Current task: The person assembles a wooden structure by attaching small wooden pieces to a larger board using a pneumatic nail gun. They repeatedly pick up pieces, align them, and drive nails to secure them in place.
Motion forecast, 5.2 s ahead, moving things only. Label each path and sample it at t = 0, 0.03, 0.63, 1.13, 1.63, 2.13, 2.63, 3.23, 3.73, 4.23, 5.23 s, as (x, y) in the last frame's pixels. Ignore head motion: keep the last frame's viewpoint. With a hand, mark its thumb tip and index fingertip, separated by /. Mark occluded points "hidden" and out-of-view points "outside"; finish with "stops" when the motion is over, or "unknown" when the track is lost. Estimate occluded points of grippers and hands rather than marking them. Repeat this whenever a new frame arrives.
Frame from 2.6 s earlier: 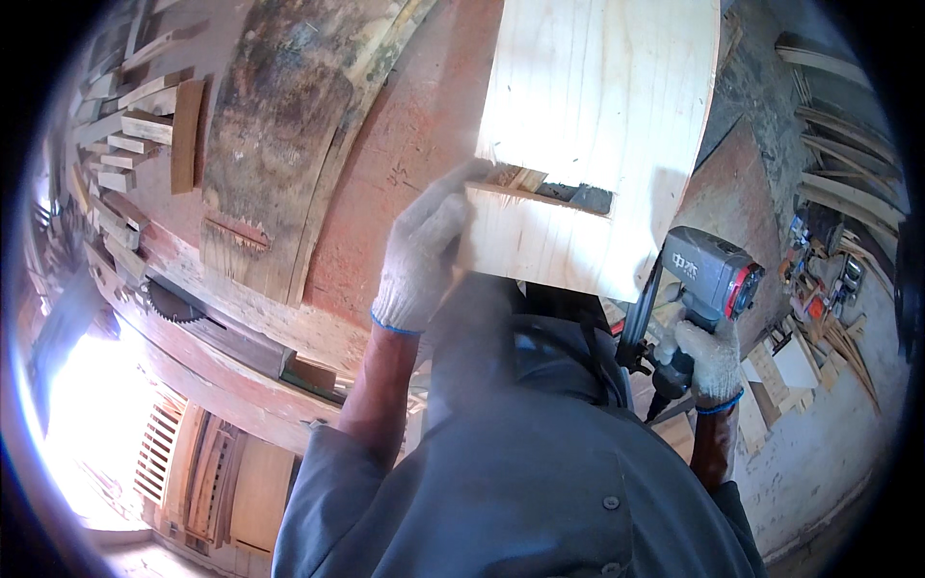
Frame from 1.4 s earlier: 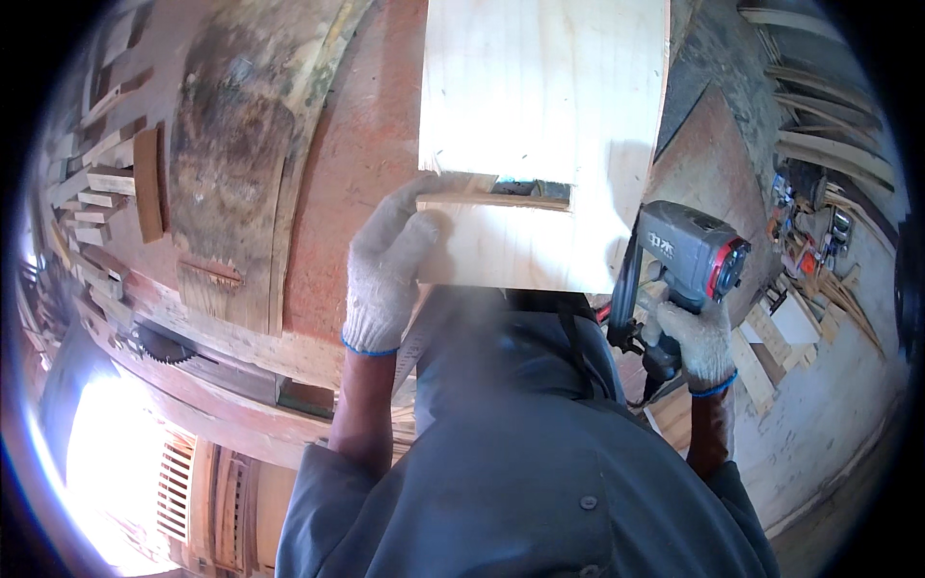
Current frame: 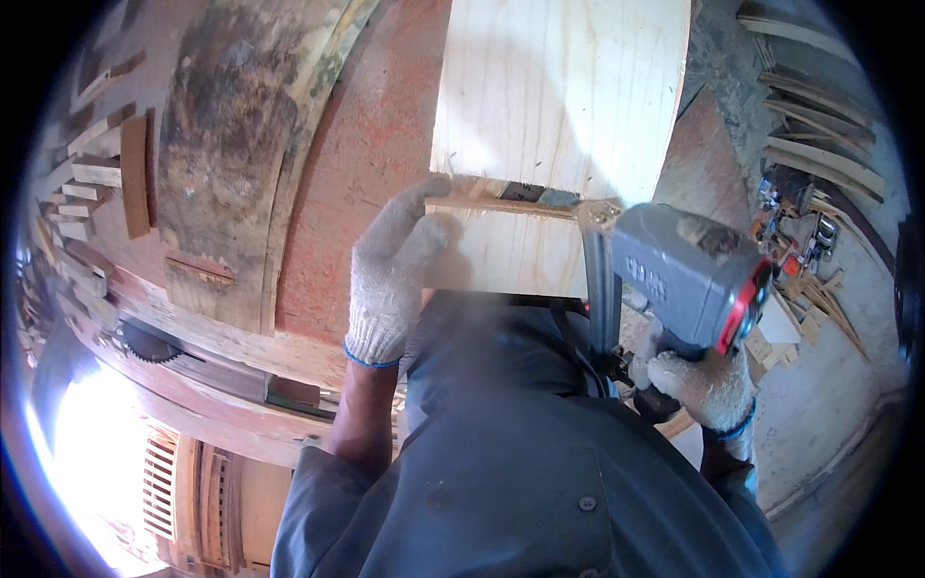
grey pneumatic nail gun: (676, 282) (676, 279) (676, 271) (643, 314) (627, 321) (619, 302) (631, 305) (636, 292) (711, 262) (550, 504) (296, 556)
pale slotted plywood board: (556, 123) (555, 123) (533, 112) (528, 111) (512, 104) (541, 120) (584, 128) (573, 89) (679, 133) stops
thin wooden strip: (500, 207) (501, 207) (500, 206) (484, 205) (481, 208) (481, 199) (538, 203) (533, 202) hidden hidden hidden
left hand: (439, 217)/(436, 186) (438, 218)/(438, 186) (446, 219)/(448, 191) (420, 216)/(425, 186) (424, 223)/(431, 193) (418, 213)/(420, 179) (481, 218)/(473, 179) (484, 218)/(478, 181) (536, 355)/(517, 260) (560, 476)/(553, 385) (318, 439)/(306, 437)
right hand: (638, 365)/(646, 326) (639, 361)/(646, 324) (651, 356)/(646, 318) (613, 406)/(618, 353) (603, 401)/(611, 344) (596, 381)/(607, 346) (601, 370)/(607, 332) (606, 374)/(614, 341) (692, 378)/(656, 296) (613, 510)/(499, 466) (340, 571)/(287, 501)

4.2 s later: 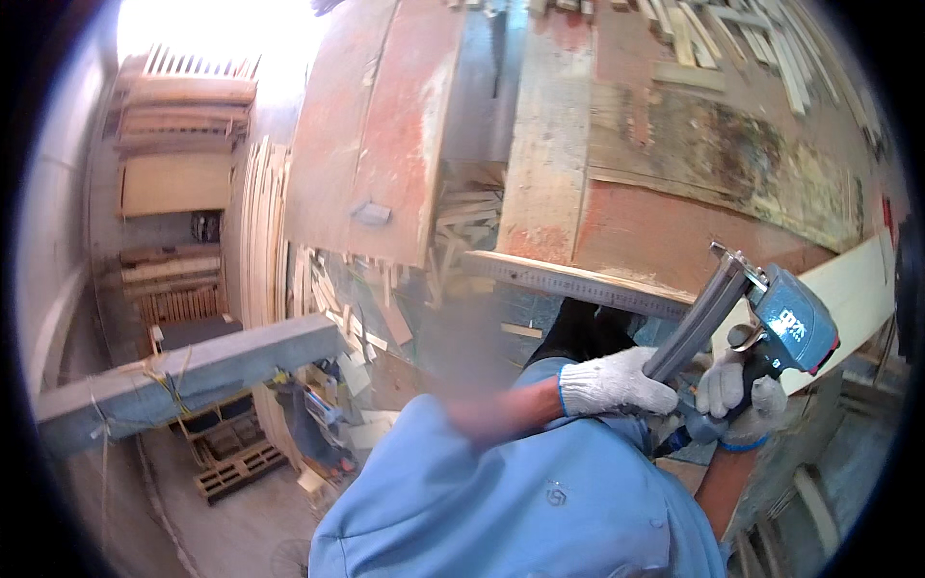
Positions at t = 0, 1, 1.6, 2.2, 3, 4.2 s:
grey pneumatic nail gun: (773, 332) (666, 187) (649, 214) (684, 246) (682, 260) (745, 397)
silver strip of nails: (371, 214) (387, 215) (385, 179) (383, 149) (354, 140) hidden
left hand: (677, 404)/(702, 366) (384, 220)/(384, 207) (383, 186)/(384, 191) (385, 160)/(391, 161) (356, 152)/(364, 151) (714, 342)/(734, 326)
right hand: (763, 383)/(734, 326) (656, 226)/(641, 188) (628, 242)/(620, 215) (658, 274)/(655, 244) (654, 281)/(646, 255) (719, 431)/(721, 378)

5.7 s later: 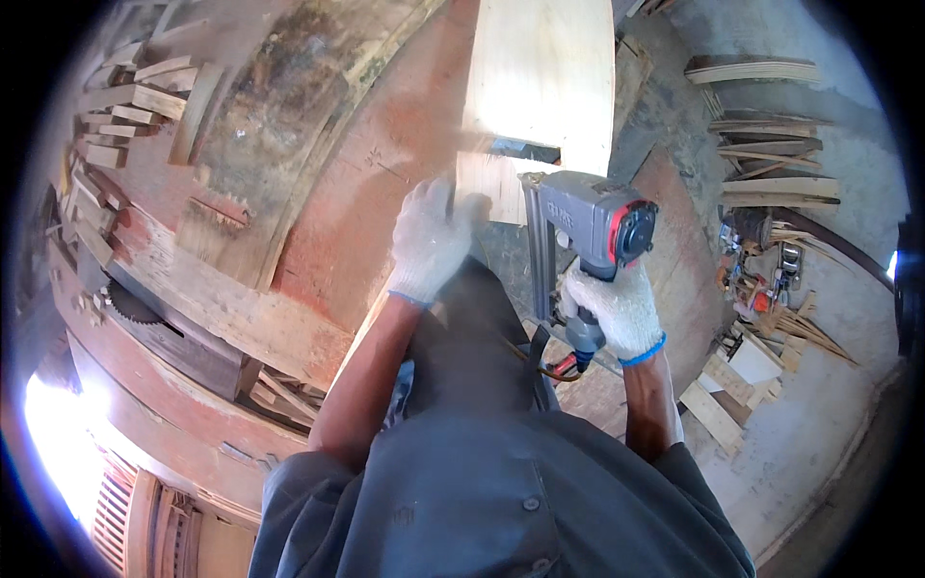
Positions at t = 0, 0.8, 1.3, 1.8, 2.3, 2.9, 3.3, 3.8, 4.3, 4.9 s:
grey pneumatic nail gun: (585, 228) (580, 229) (570, 220) (540, 216) (553, 218) (567, 199) (574, 207) (573, 209) (585, 225) (585, 223)
pale slotted plywood board: (542, 87) (549, 79) (548, 81) (551, 78) (554, 63) (542, 11) stops
left hand: (469, 201)/(450, 176) (480, 206)/(471, 192) (478, 198)/(469, 181) (474, 197)/(463, 170) (482, 197)/(460, 175) (270, 154)/(267, 147) (143, 123)/(141, 143) (126, 149)/(134, 156) (103, 132)/(98, 140) (111, 123)/(106, 140)
right hand: (569, 281)/(566, 261) (550, 269)/(551, 249) (546, 267)/(545, 244) (517, 266)/(515, 242) (531, 264)/(531, 250) (554, 244)/(556, 224) (556, 253)/(561, 230) (554, 254)/(560, 239) (566, 268)/(574, 253) (564, 265)/(572, 262)

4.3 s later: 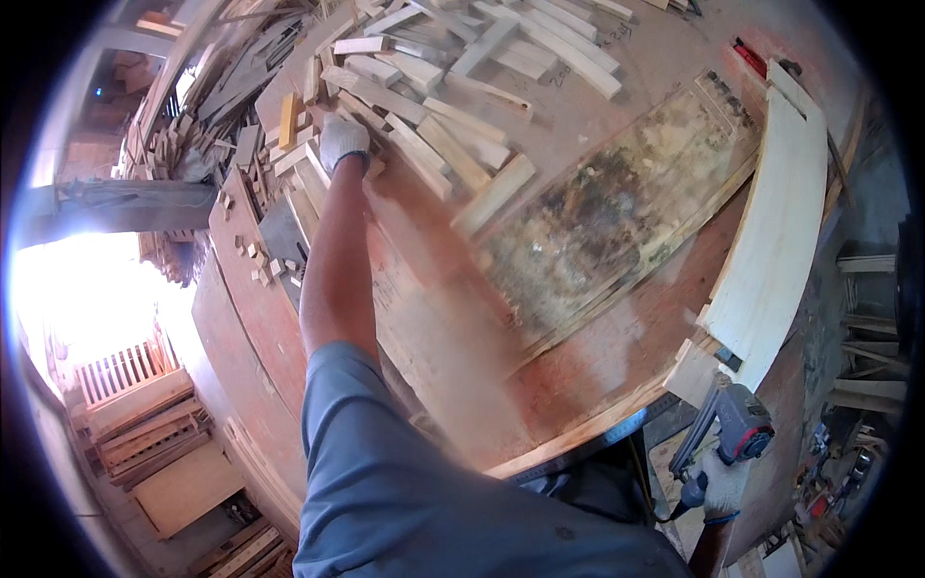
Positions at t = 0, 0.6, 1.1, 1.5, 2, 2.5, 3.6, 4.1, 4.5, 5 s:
grey pneumatic nail gun: (734, 426) (735, 426) (736, 421) (733, 417) (753, 452) (748, 452) (753, 435) stops
short pale wooden block: (363, 113) (358, 113) (472, 258) (566, 308) (618, 348) (618, 351) (624, 333) (639, 334) (636, 332) (643, 345)
left hand: (349, 122)/(338, 123) (358, 117)/(344, 128) (415, 237)/(460, 211) (552, 280)/(557, 274) (595, 330)/(607, 328) (603, 345)/(609, 338) (614, 322)/(623, 318) (653, 340)/(663, 329) (650, 357)/(657, 331) (663, 372)/(662, 346)
right hand: (708, 454)/(718, 444) (709, 452)/(714, 451) (711, 445)/(717, 434) (706, 440)/(712, 426) (729, 467)/(735, 451) (728, 465)/(728, 453) (737, 453)/(735, 439) stops

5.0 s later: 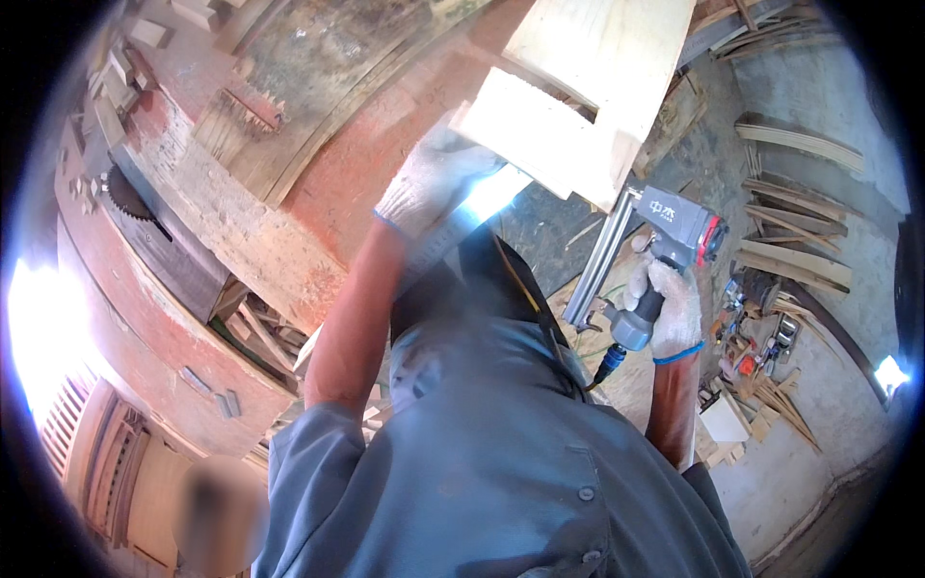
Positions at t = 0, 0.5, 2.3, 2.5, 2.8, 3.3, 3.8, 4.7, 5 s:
grey pneumatic nail gun: (668, 234) (669, 234) (653, 229) (654, 226) (652, 232) (649, 228) (639, 233) (613, 222) (586, 212)
pale slotted plywood board: (596, 72) (596, 72) (604, 63) (605, 61) (600, 57) (611, 56) (606, 60) (599, 47) (600, 34)
short pale wooden block: (465, 121) (472, 124) (509, 159) (513, 154) (513, 156) (522, 155) hidden hidden hidden
left hand: (500, 150)/(497, 124) (510, 152)/(500, 120) (510, 153)/(507, 121) (509, 153)/(505, 118) (500, 136)/(509, 128) (508, 123)/(508, 143) (508, 146)/(497, 142) (496, 142)/(495, 162) (430, 129)/(447, 166)
right hand: (654, 266)/(639, 245) (657, 262)/(639, 241) (628, 273)/(623, 241) (630, 275)/(622, 243) (626, 281)/(622, 249) (617, 277)/(619, 255) (607, 280)/(610, 252) (580, 276)/(583, 262) (557, 268)/(560, 245)

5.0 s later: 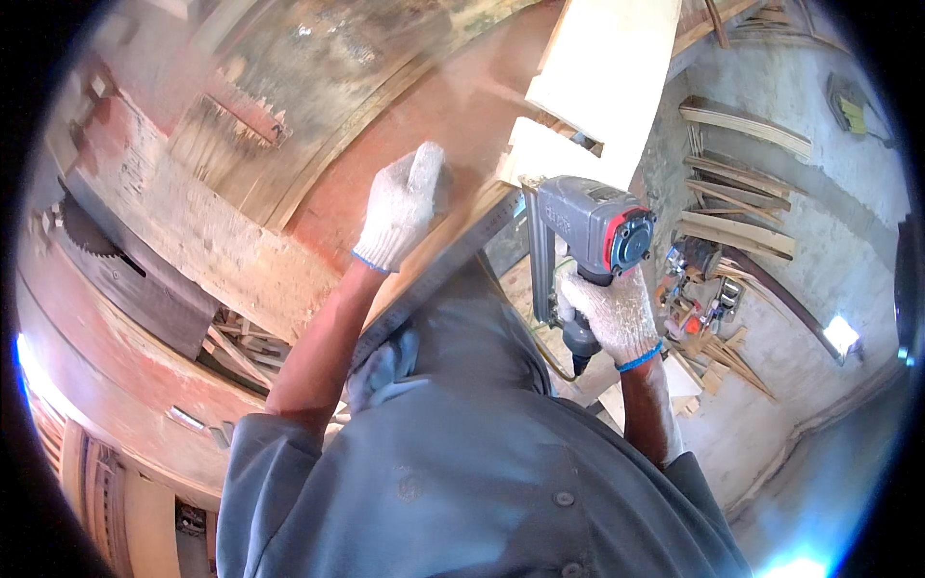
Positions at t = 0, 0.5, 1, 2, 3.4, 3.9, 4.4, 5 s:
grey pneumatic nail gun: (585, 231) (586, 234) (577, 228) (661, 208) hidden hidden hidden hidden
pale slotted plywood board: (603, 75) (603, 75) (603, 75) (561, 12) outside outside outside outside
dark stained template board: (318, 79) (318, 79) (318, 79) (318, 79) (318, 79) hidden hidden outside
left hand: (436, 146)/(445, 179) (426, 156)/(442, 185) (414, 146)/(435, 171) (306, 137)/(311, 149) (232, 119)/(232, 132) (182, 213)/(187, 224) (151, 238)/(164, 218) (156, 354)/(156, 294)
right hand: (563, 280)/(561, 258) (565, 283)/(565, 269) (554, 273)/(559, 263) (652, 237)/(653, 244) outside outside outside outside

